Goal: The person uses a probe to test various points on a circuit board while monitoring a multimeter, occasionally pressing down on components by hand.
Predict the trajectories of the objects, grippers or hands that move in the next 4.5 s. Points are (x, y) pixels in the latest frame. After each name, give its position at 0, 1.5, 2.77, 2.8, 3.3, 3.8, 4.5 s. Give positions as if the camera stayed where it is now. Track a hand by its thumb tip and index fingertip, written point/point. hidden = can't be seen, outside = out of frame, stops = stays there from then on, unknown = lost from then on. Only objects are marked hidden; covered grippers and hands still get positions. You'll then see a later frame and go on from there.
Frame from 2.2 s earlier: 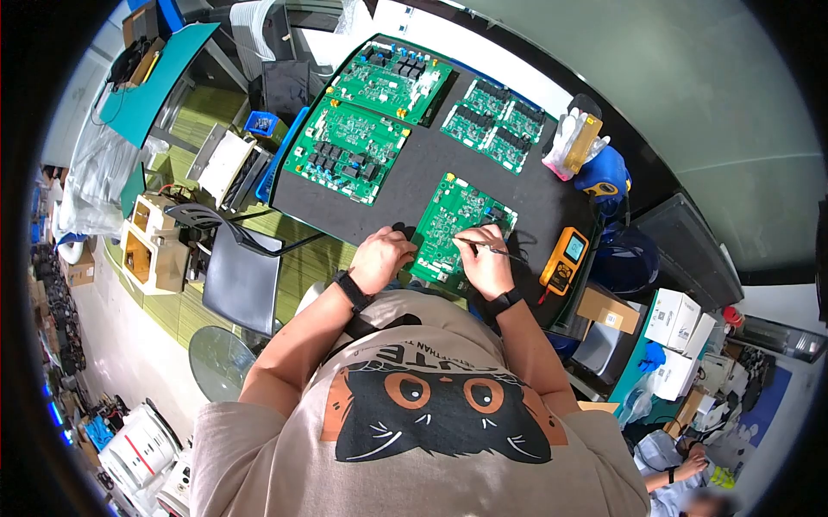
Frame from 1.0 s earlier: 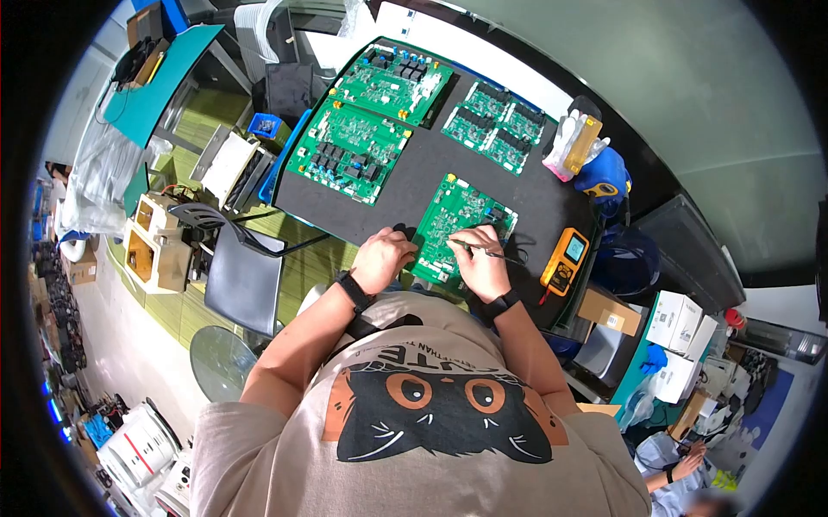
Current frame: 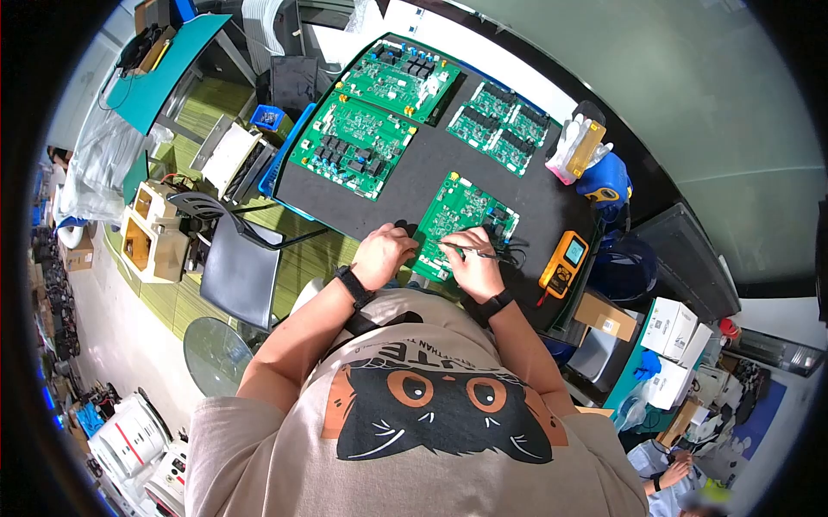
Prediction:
black pen-shaped test probe: (470, 249) (482, 215) stops
right hand: (444, 248)/(446, 243) (459, 213)/(460, 211) stops

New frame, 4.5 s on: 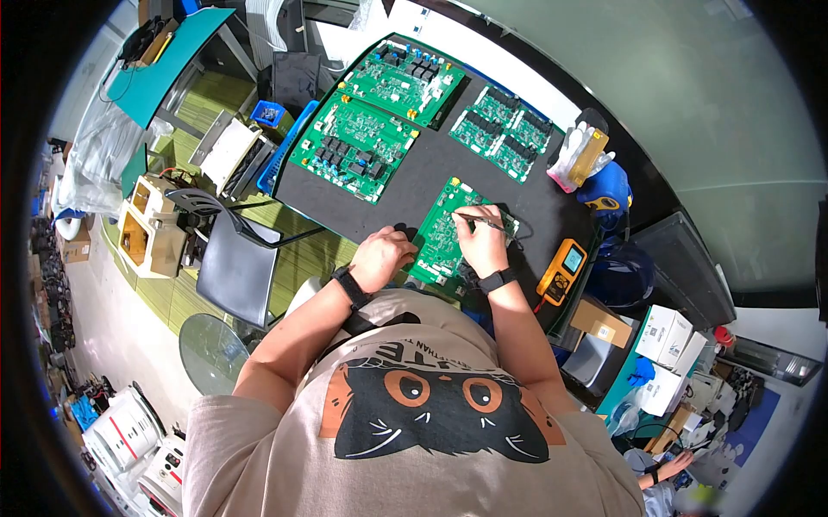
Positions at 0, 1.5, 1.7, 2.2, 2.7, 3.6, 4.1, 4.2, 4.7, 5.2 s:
black pen-shaped test probe: (480, 220) (482, 219) (482, 219) (483, 220) (483, 220) (514, 223) (510, 225) (509, 223) stops
right hand: (456, 216)/(459, 215) (459, 218)/(460, 216) (459, 217)/(460, 215) (461, 219)/(462, 216) (461, 218)/(462, 216) (491, 217)/(494, 214) (485, 219)/(489, 217) (486, 219)/(489, 215) (488, 216)/(489, 211) (490, 209)/(491, 204)

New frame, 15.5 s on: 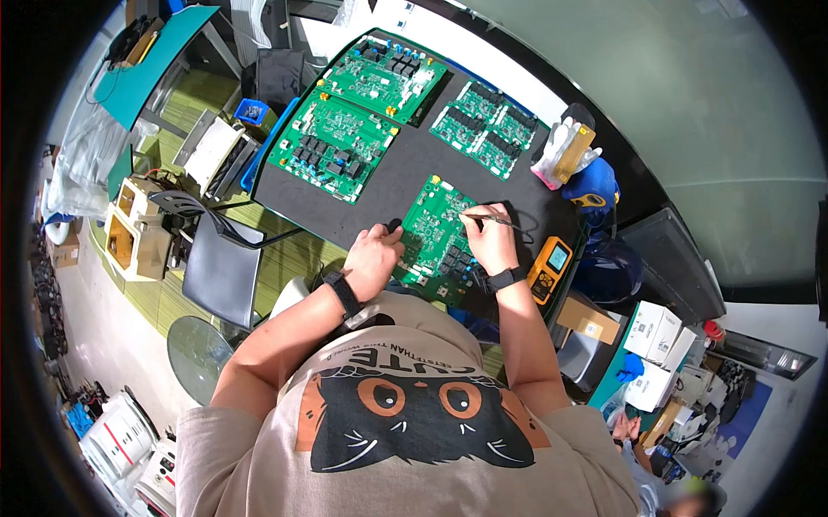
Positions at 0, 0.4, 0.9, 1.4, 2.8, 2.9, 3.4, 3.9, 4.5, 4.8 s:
black pen-shaped test probe: (488, 217) (488, 218) (490, 219) (490, 221) (452, 251) (451, 252) (455, 241) (452, 239) (455, 243) (472, 262)
right hand: (463, 217)/(465, 216) (463, 217)/(465, 218) (466, 218)/(467, 217) (466, 218)/(468, 219) (429, 254)/(430, 249) (429, 254)/(430, 249) (430, 252)/(429, 248) (426, 252)/(427, 248) (431, 254)/(431, 247) (449, 265)/(450, 261)

